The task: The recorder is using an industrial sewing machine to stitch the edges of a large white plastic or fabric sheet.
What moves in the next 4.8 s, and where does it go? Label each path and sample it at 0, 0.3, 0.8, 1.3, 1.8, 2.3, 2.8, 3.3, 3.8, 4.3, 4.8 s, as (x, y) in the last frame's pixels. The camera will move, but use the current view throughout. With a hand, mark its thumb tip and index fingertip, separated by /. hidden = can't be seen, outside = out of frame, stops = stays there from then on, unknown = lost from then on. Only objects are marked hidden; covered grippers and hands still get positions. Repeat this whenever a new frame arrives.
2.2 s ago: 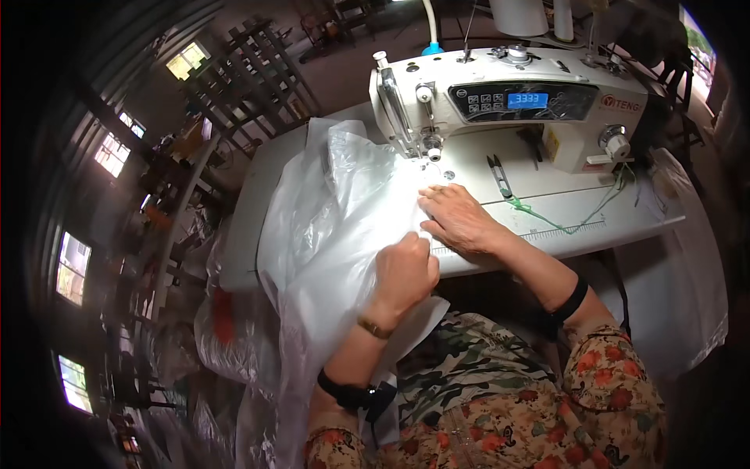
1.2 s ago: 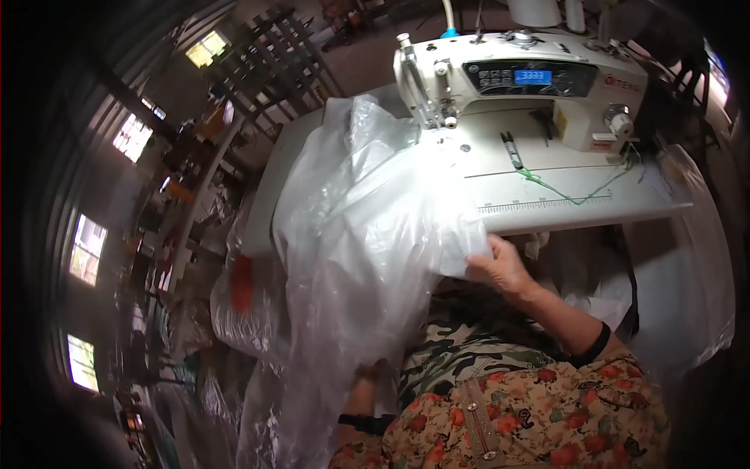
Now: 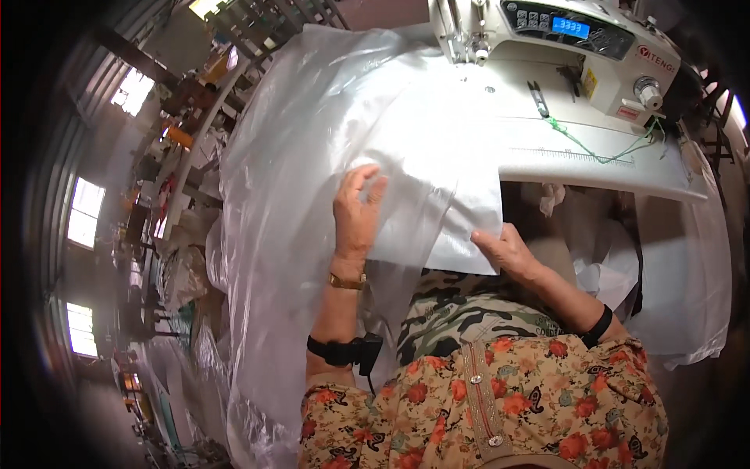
large translucent plastic sheet with white panel: (346, 176) (345, 191) (348, 181) (352, 182) (357, 177) (365, 175) (363, 170) (365, 166) (359, 165) (363, 163) (366, 158)
left hand: (385, 179)/(375, 169) (435, 237)/(413, 223) (419, 238)/(413, 237) (429, 240)/(423, 227) (462, 204)/(463, 176) (465, 197)/(463, 165) (465, 188)/(446, 146) (470, 192)/(457, 140) (473, 184)/(462, 152) (461, 162)/(454, 155) (454, 154)/(451, 134)
right hand: (475, 234)/(483, 251) (478, 231)/(479, 243) (469, 215)/(461, 205) (461, 239)/(458, 248) (479, 217)/(465, 210) (476, 203)/(474, 207) (483, 195)/(473, 187) (471, 177)/(465, 184) (479, 169)/(475, 166) (483, 160)/(487, 155) (470, 182)/(466, 172)

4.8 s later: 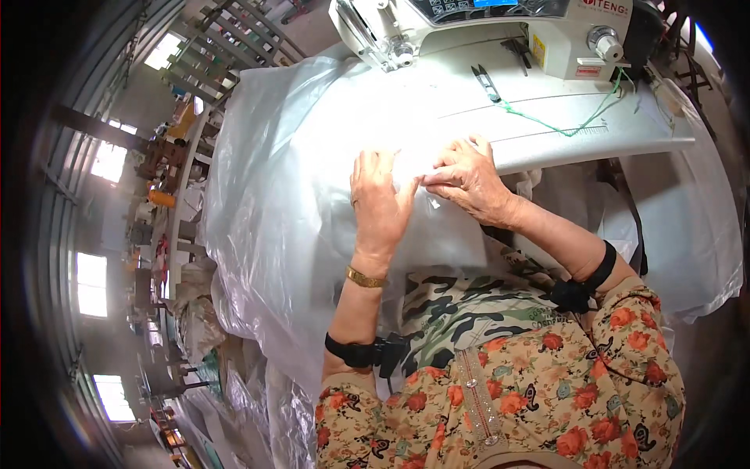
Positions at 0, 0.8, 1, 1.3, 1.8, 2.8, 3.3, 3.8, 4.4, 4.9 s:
large translucent plastic sheet with white panel: (322, 197) (321, 193) (321, 196) (324, 197) (333, 202) (329, 196) (319, 204) (322, 211) (322, 223) (327, 241)
left hand: (408, 170)/(399, 150) (431, 170)/(428, 170) (432, 175)/(432, 171) (432, 178)/(432, 177) (433, 171)/(435, 165) (428, 174)/(428, 170) (435, 179)/(435, 175) (439, 201)/(442, 183) (465, 266)/(460, 272) (489, 299)/(497, 280)
right hand: (431, 193)/(427, 184) (436, 167)/(441, 152) (443, 172)/(448, 150) (473, 223)/(484, 198) (477, 256)/(481, 267) (462, 225)/(465, 238) (460, 244)/(473, 260) (476, 252)/(481, 257) (483, 255)/(487, 259) (478, 270)/(483, 270)

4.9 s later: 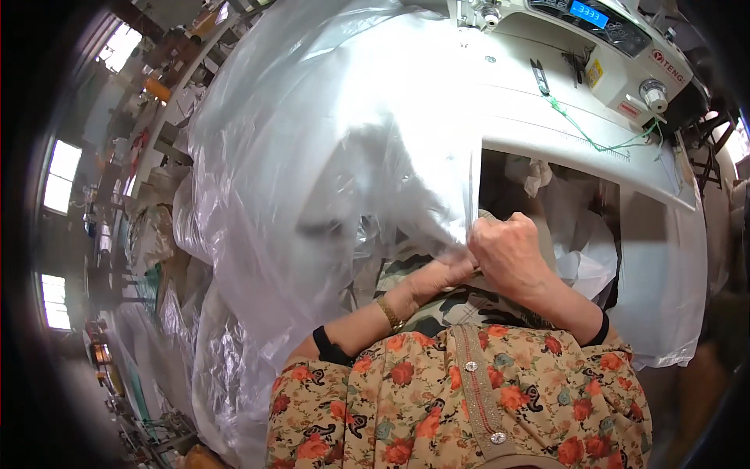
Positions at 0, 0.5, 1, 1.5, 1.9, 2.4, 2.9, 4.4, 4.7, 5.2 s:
large translucent plastic sheet with white panel: (328, 164) (326, 170) (326, 179) (327, 170) (328, 160) (322, 161) (320, 167) (313, 193) (314, 194) (311, 185)
left hand: (481, 279)/(490, 264) (462, 225)/(461, 219) (465, 235)/(464, 228) (492, 332)/(491, 304) (453, 256)/(464, 243) (454, 255)/(463, 245) (446, 251)/(457, 245) (446, 249)/(451, 246) (432, 242)/(442, 236) (415, 243)/(430, 234)
right hand: (481, 245)/(488, 246) (476, 254)/(480, 252) (482, 221)/(492, 241) (460, 219)/(462, 234) (459, 217)/(457, 233) (479, 137)/(472, 132) (478, 139)/(471, 136) (468, 141)/(479, 135) (472, 148)/(485, 137) (466, 140)/(464, 136)

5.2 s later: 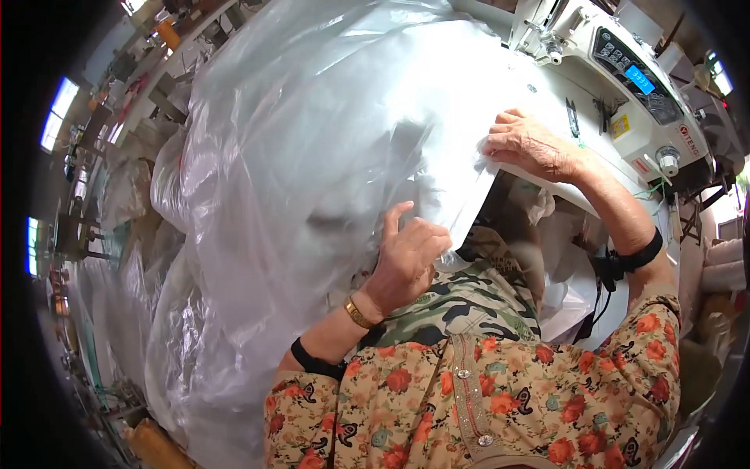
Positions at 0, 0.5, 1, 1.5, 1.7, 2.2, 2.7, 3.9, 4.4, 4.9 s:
large translucent plastic sheet with white panel: (328, 170) (333, 159) (370, 109) (359, 89) (359, 85) (355, 80) (344, 63) (325, 77) (326, 71) (323, 65)
black thread snips with green cord: (572, 118) (572, 118) (572, 118) (572, 118) (572, 118) (572, 118) (572, 118) (570, 117) (507, 95) (520, 101)
left hand: (427, 250)/(447, 245) (457, 260)/(471, 258) (469, 265)/(473, 265) (474, 203)/(477, 206) (473, 201)/(478, 203) (480, 188)/(481, 189) (494, 126)/(493, 130) (443, 54)/(449, 52) (422, 69)/(427, 65) (423, 71)/(425, 69)
right hand: (494, 160)/(491, 155) (486, 159)/(486, 146) (488, 154)/(508, 126) (491, 115)/(506, 102) (492, 114)/(504, 100) (496, 112)/(506, 96) (498, 109)/(507, 101) (564, 128)/(573, 125) (502, 104)/(516, 107) (519, 110)/(528, 111)

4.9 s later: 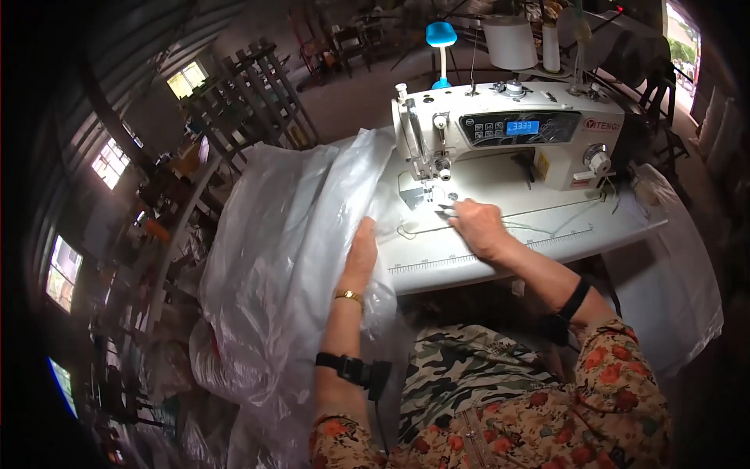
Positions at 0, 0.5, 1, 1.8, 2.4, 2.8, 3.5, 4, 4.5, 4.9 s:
large translucent plastic sheet with white panel: (299, 258) (317, 268) (341, 293) (351, 291) (362, 268) (348, 269) (349, 285) (346, 277) (342, 263) (340, 259)
black thread snips with green cord: (451, 211) (491, 202) stops
left hand: (370, 230)/(372, 226) (377, 322)/(386, 314) (415, 265)/(427, 244) (421, 223)/(417, 212) (432, 214)/(420, 200) (426, 208)/(417, 194) (456, 350)/(453, 328) (447, 362)/(447, 359) (443, 335)/(441, 329) (438, 289)/(433, 290)
right hand: (454, 220)/(461, 215) (444, 279)/(427, 255) (446, 348)/(429, 345) (493, 343)/(480, 332) (489, 325)/(481, 311) (456, 329)/(445, 322) (445, 323)/(434, 313) (441, 244)/(440, 226) (435, 243)/(434, 225) (434, 244)/(433, 225)

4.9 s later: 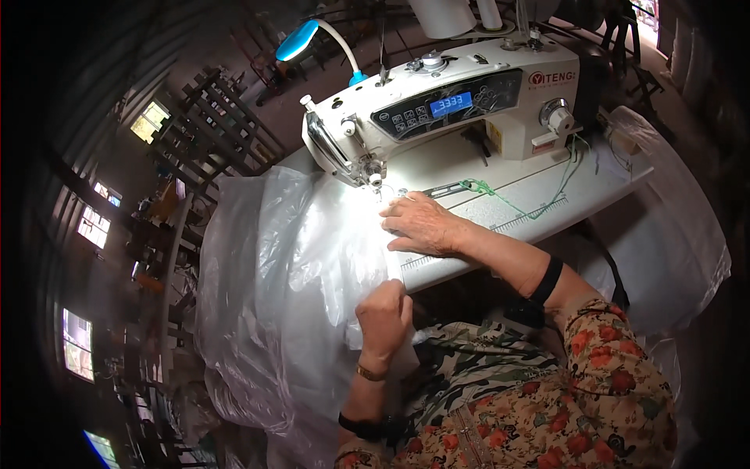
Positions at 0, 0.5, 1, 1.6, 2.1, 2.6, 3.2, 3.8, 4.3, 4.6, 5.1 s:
large translucent plastic sheet with white panel: (299, 287) (281, 286) (266, 295) (266, 300) (267, 310) (280, 315) (307, 298) (337, 310) (355, 302) (361, 293) (345, 323)
black thread snips with green cord: (444, 190) (431, 195) (416, 198) (383, 205) (426, 190) (452, 180) (452, 180) (452, 180) hidden hidden hidden
white fabric piece: (587, 302) (587, 302) (587, 302) (587, 302) (587, 302) (587, 302) (587, 302) (587, 302) (587, 302) (595, 302) (663, 216)
left hand: (403, 295)/(398, 298) (370, 253)/(368, 255) (339, 262)/(339, 260) (341, 272)/(341, 268) (340, 268)/(342, 266) (366, 253)/(365, 229) (281, 329)/(270, 331) (250, 377)/(241, 376) (344, 294)/(336, 284) (349, 293)/(337, 278) (477, 323)/(460, 286)
right hand: (392, 248)/(389, 227) (421, 211)/(431, 190) (430, 208)/(431, 204) (380, 216)/(388, 206) (409, 206)/(417, 196) (395, 296)/(388, 293) (504, 263)/(488, 254) (437, 212)/(433, 233) (545, 282)/(547, 262) (614, 282)/(613, 274) (725, 183)/(724, 168)

